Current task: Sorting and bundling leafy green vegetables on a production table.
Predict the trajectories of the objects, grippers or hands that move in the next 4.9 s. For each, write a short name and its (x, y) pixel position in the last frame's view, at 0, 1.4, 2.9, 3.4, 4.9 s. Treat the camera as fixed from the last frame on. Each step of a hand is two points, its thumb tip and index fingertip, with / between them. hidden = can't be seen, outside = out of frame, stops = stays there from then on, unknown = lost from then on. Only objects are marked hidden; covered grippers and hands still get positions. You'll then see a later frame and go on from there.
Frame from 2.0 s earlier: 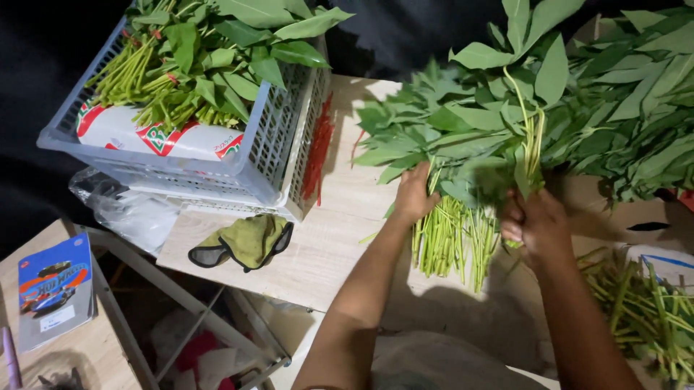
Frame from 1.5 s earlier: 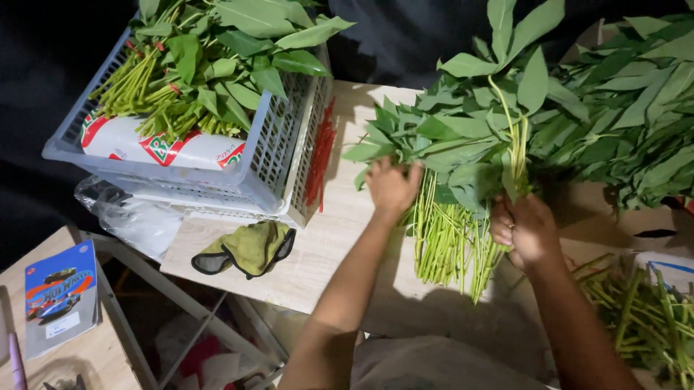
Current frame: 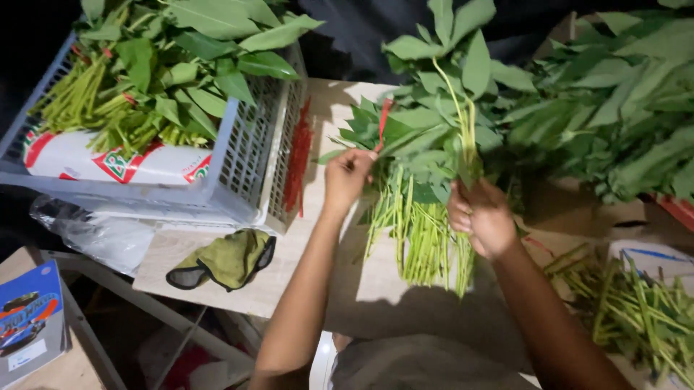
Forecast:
bunch of green cassava leaves: (463, 117) (374, 247) (327, 245) (336, 238) (397, 244)
red plastic tie: (384, 121) hidden (385, 195) (388, 180) (422, 179)
left hand: (372, 159)/(374, 159) (417, 218)/(418, 212) (342, 181)/(343, 200) (356, 182)/(355, 198) (426, 204)/(418, 197)
right hand: (483, 179)/(455, 191) (432, 211)/(453, 223) (402, 204)/(392, 192) (422, 172)/(408, 187) (437, 186)/(435, 193)

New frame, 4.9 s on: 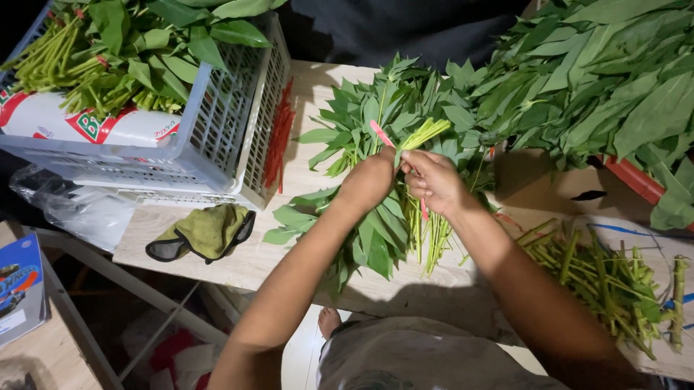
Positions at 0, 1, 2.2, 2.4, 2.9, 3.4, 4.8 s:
bunch of green cassava leaves: (369, 211) (369, 204) (352, 205) (352, 207) (353, 210) (353, 214) (369, 204)
red plastic tie: (395, 149) (397, 151) (418, 196) (420, 195) (411, 181) (405, 176) (412, 165)
left hand: (397, 173)/(391, 168) (416, 173)/(399, 185) (415, 172)/(418, 170) (419, 181)/(420, 180) (408, 181)/(407, 183) (408, 195)/(410, 193) (399, 164)/(401, 162)
right hand: (406, 154)/(404, 161) (403, 155)/(405, 158) (412, 154)/(413, 161) (411, 154)/(407, 164) (415, 185)/(411, 188) (407, 165)/(399, 168) (413, 177)/(425, 178)

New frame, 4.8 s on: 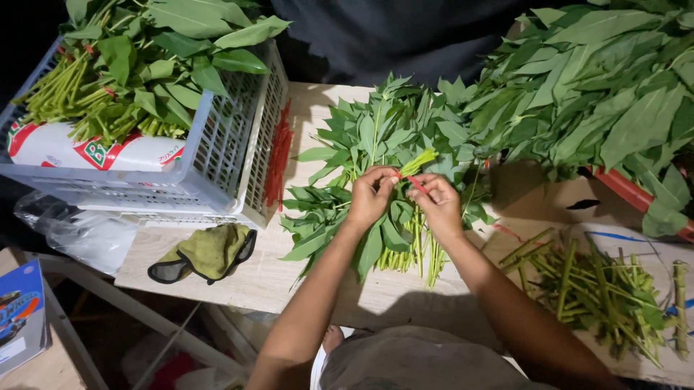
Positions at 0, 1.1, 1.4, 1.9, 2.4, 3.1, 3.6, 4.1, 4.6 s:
bunch of green cassava leaves: (369, 219) (369, 222) (381, 214) stops
left hand: (396, 179)/(399, 176) (396, 175)/(398, 175) (397, 168)/(399, 167) (400, 177)/(401, 170) (404, 184)/(399, 161) (400, 177)/(399, 170) (401, 178)/(401, 172) (402, 175)/(402, 170) (395, 173)/(395, 170)
right hand: (411, 191)/(422, 192) (415, 177)/(409, 169) (416, 177)/(410, 170) (414, 173)/(421, 154) (411, 176)/(416, 162) (406, 177)/(406, 173) (411, 172)/(409, 169) (409, 179)/(408, 177) (407, 182)/(409, 178)

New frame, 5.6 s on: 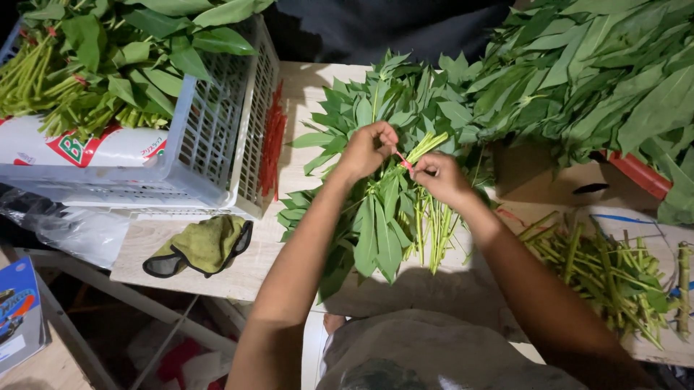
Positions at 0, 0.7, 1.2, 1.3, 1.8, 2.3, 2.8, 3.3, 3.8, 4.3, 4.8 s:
bunch of green cassava leaves: (377, 208) (379, 207) (378, 206) (378, 208) (340, 171) (380, 149) (366, 155) (270, 73) outside outside (51, 3)
red plastic tie: (406, 164) (408, 165) (408, 164) (409, 167) (416, 178) (394, 204) hidden hidden hidden hidden hidden
left hand: (394, 152)/(397, 144) (391, 158)/(395, 149) (400, 192)/(396, 171) (406, 191)/(397, 174) (402, 165)/(401, 152) (396, 185)/(385, 181) (354, 188)/(353, 185) (266, 156)/(252, 130) outside (16, 49)/(11, 31) (34, 88)/(52, 82)
right hand: (414, 180)/(414, 176) (418, 179)/(421, 183) (413, 176)/(421, 179) (413, 166)/(415, 163) (420, 175)/(418, 173) (392, 207)/(384, 205) (382, 155)/(392, 164) (286, 76)/(299, 73) outside outside (73, 43)/(69, 23)

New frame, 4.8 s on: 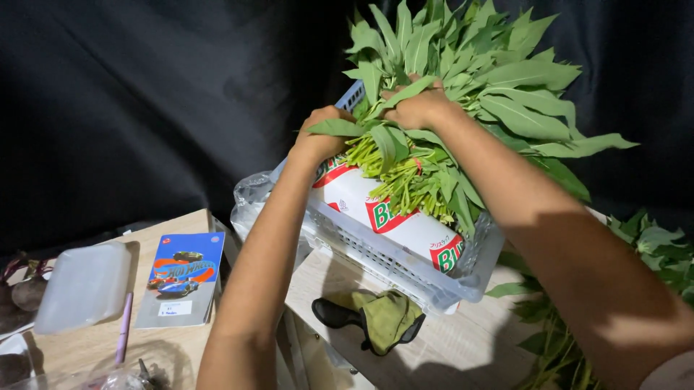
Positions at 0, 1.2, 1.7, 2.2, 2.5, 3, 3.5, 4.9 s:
thick leafy cassava stalk: hidden hidden (590, 325) (590, 325) (587, 325) (660, 366) (675, 365) outside
left hand: (347, 137)/(356, 135) (527, 288)/(536, 266) (584, 381)/(574, 372) (585, 378)/(554, 358) (602, 375)/(587, 377) outside outside outside
right hand: (387, 111)/(383, 91) (598, 299)/(585, 285) outside outside outside outside outside outside

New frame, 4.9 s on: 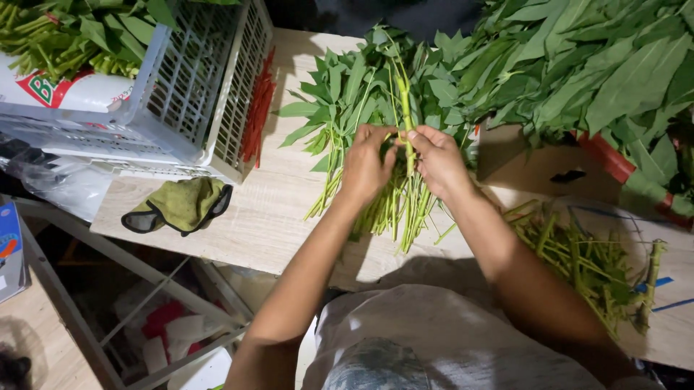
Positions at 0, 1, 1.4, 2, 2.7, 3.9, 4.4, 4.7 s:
thick leafy cassava stalk: (407, 112) (408, 96) (402, 92) (377, 103) (385, 100) (396, 95) stops
small bunch of thin-stemmed cassava leaves: hidden (331, 182) (329, 185) (316, 168) (300, 148) (295, 145) (302, 146) (303, 167)
left hand: (394, 153)/(397, 135) (409, 132)/(407, 124) (400, 126)/(396, 129) (390, 115)/(385, 110) (382, 137)/(379, 134) (385, 96)/(386, 85) (379, 104)/(379, 105) (381, 113)/(378, 108)
right hand: (411, 133)/(406, 130) (413, 114)/(412, 106) (407, 114)/(407, 108) (408, 129)/(395, 118) (400, 134)/(396, 124) (399, 124)/(405, 111) stops

